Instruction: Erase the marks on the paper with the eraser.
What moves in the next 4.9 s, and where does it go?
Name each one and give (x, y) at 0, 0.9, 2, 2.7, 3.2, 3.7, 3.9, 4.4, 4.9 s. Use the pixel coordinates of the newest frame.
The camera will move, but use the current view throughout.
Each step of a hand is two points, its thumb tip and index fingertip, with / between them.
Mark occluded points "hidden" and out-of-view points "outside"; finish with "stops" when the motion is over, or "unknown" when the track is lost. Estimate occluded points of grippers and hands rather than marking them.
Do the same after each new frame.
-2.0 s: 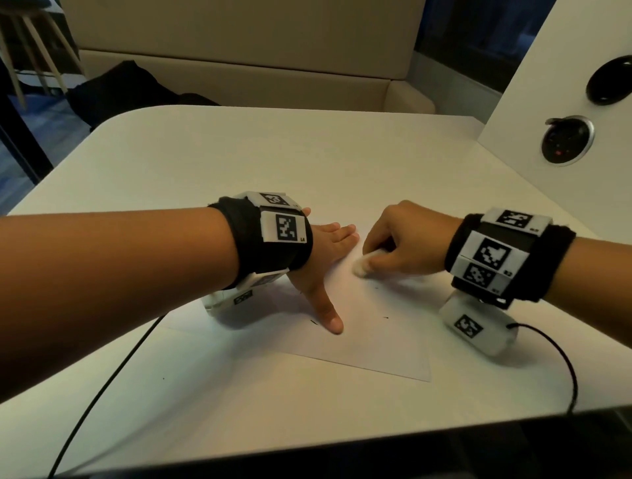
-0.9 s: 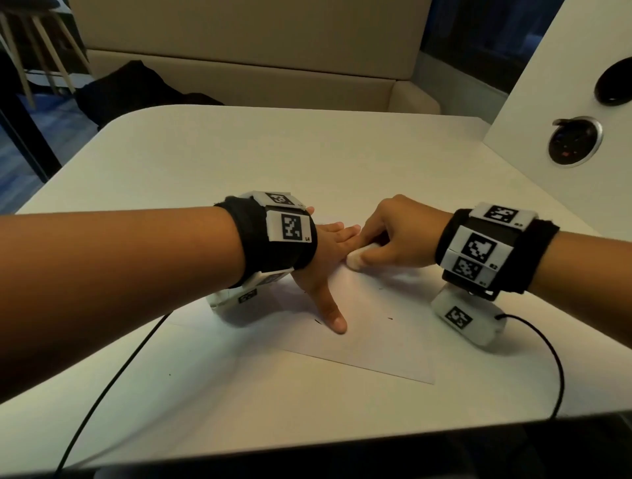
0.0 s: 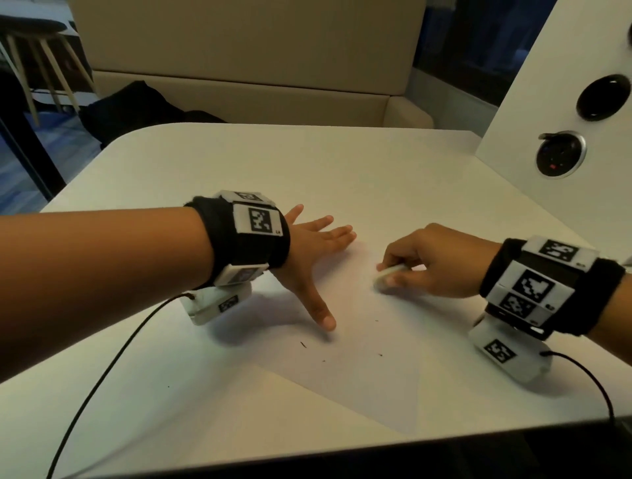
white eraser: (388, 276) (352, 280) (349, 312) (356, 291) (361, 281) (371, 280) (370, 267) (392, 307) (362, 268)
white sheet of paper: (321, 311) (321, 319) (323, 320) (320, 321) (319, 321) (317, 321) (310, 317) (328, 284) (333, 289)
left hand: (335, 324)/(353, 227) (338, 344)/(361, 247) (338, 345)/(357, 245) (336, 343)/(357, 244) (336, 345)/(358, 244) (334, 345)/(357, 245) (320, 342)/(359, 249) (304, 299)/(330, 219) (351, 336)/(359, 238)
right hand: (375, 283)/(383, 279) (341, 284)/(360, 291) (335, 315)/(358, 320) (343, 294)/(366, 299) (352, 283)/(373, 286) (362, 285)/(381, 289) (358, 272)/(366, 273) (375, 307)/(404, 317) (352, 270)/(356, 273)

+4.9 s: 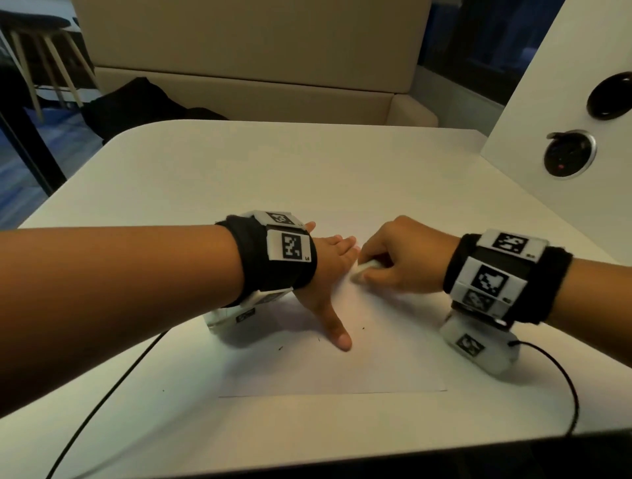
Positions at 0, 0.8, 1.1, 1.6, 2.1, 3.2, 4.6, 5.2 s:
white eraser: (363, 270) (368, 291) (370, 288) (379, 260) (378, 290) (388, 309) (380, 273) (384, 311)
left hand: (351, 340)/(361, 238) (347, 345)/(358, 239) (346, 345)/(358, 240) (347, 338)/(362, 239) (370, 337)/(377, 236) (370, 339)/(372, 238) stops
right hand: (353, 272)/(357, 275) (355, 296)/(370, 297) (357, 294)/(375, 296) (371, 270)/(370, 265) (366, 297)/(374, 299) (377, 316)/(388, 317) (366, 279)/(372, 281) (368, 320)/(374, 317)

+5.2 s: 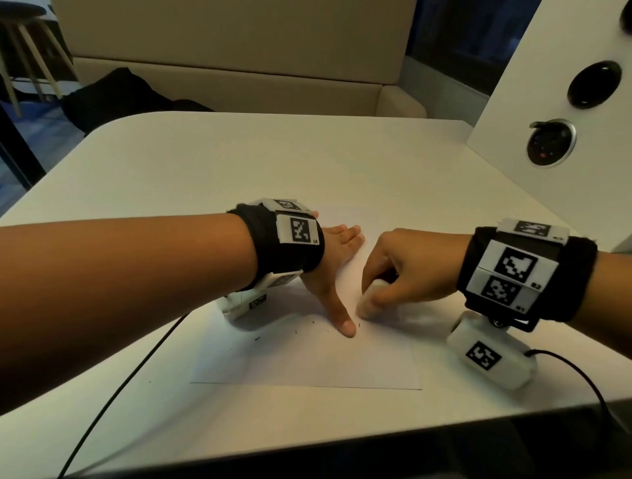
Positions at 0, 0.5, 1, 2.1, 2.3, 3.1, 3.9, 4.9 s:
white eraser: (370, 298) (343, 230) (329, 251) (325, 255) (324, 291) (336, 272) (333, 275) (324, 262)
white sheet of paper: (312, 283) (313, 282) (315, 284) (314, 283) (315, 285) (314, 285) (316, 283) (332, 288)
left hand: (353, 328)/(361, 229) (306, 302)/(324, 212) (303, 314)/(322, 220) (304, 315)/(322, 221) (303, 317)/(320, 221) (302, 316)/(321, 222) (307, 317)/(323, 221) (302, 314)/(320, 221)
right hand: (355, 307)/(361, 304) (333, 229)/(344, 232) (315, 251)/(342, 253) (313, 261)/(334, 256) (313, 294)/(336, 288) (326, 276)/(347, 271) (320, 277)/(337, 278) (312, 263)/(332, 265)

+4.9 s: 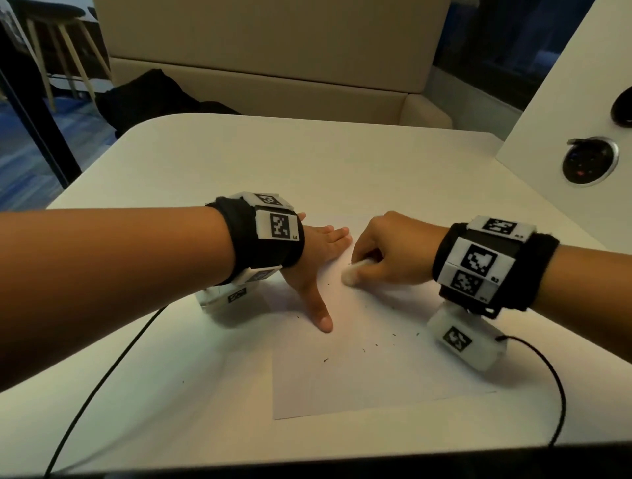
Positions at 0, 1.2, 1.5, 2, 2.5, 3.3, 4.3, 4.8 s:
white eraser: (354, 273) (358, 265) (360, 273) (363, 274) (364, 300) (344, 248) (343, 305) (349, 285)
left hand: (331, 325)/(349, 231) (331, 327)/(349, 229) (329, 329)/(348, 230) (329, 328)/(347, 231) (328, 329)/(347, 231) (313, 327)/(329, 227) (313, 333)/(328, 230) (314, 332)/(329, 231)
right hand: (342, 273)/(362, 277) (345, 269)/(362, 270) (347, 278)/(365, 279) (350, 279)/(365, 283) (350, 307)/(364, 304) (336, 251)/(349, 255) (329, 312)/(342, 312) (335, 290)/(350, 291)

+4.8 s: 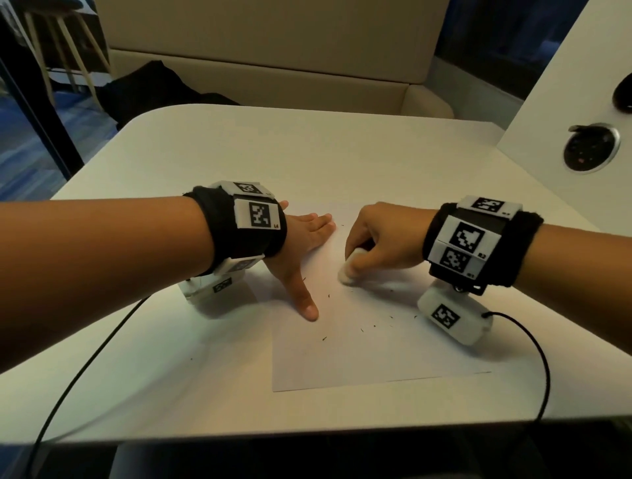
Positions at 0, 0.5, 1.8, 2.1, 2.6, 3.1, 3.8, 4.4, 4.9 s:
white eraser: (351, 268) (358, 308) (378, 252) (381, 255) (385, 235) (394, 222) (380, 239) (386, 265) (388, 238)
white sheet of paper: (357, 283) (356, 285) (352, 297) (352, 298) (352, 298) (336, 307) stops
left hand: (316, 313)/(330, 217) (313, 314)/(330, 217) (353, 301)/(361, 216) (353, 302)/(360, 216) (354, 301)/(361, 215) (342, 305)/(357, 218) (371, 303)/(377, 217) stops
right hand: (337, 273)/(351, 274) (346, 316)/(356, 314) (367, 259)/(381, 257) (371, 265)/(384, 260) (376, 237)/(385, 241) (390, 227)/(392, 226) (367, 242)/(368, 238) (374, 269)/(397, 262) (374, 240)/(397, 239)

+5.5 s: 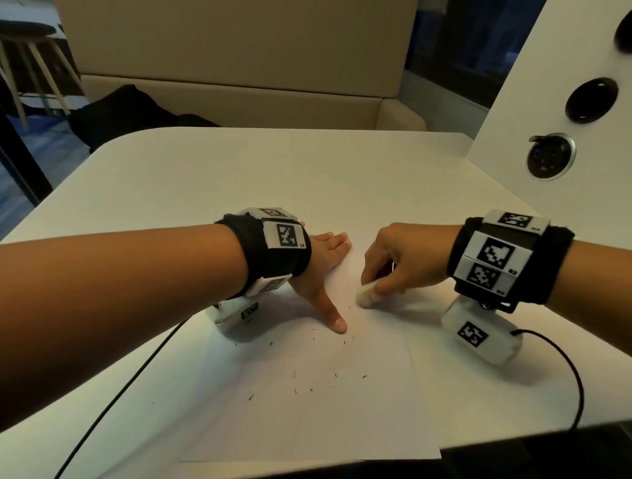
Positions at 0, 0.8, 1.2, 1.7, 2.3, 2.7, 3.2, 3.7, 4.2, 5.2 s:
white eraser: (367, 293) (371, 259) (374, 258) (375, 306) (364, 248) (344, 234) (346, 244) (343, 283) (336, 246) (320, 228)
left hand: (345, 324)/(348, 235) (361, 325)/(361, 234) (360, 324)/(361, 233) (362, 328)/(361, 235) (351, 304)/(356, 213) (319, 309)/(328, 222) (322, 312)/(329, 228) (321, 314)/(326, 228) (322, 312)/(328, 228) (290, 291)/(300, 208)
right hand: (358, 297)/(369, 295) (367, 258)/(371, 263) (369, 258)/(373, 265) (367, 313)/(371, 315) (353, 262)/(359, 260) (339, 239)/(351, 243) (343, 244)/(359, 249) (339, 293)/(355, 291) (333, 249)/(349, 252) (312, 234)/(325, 238)

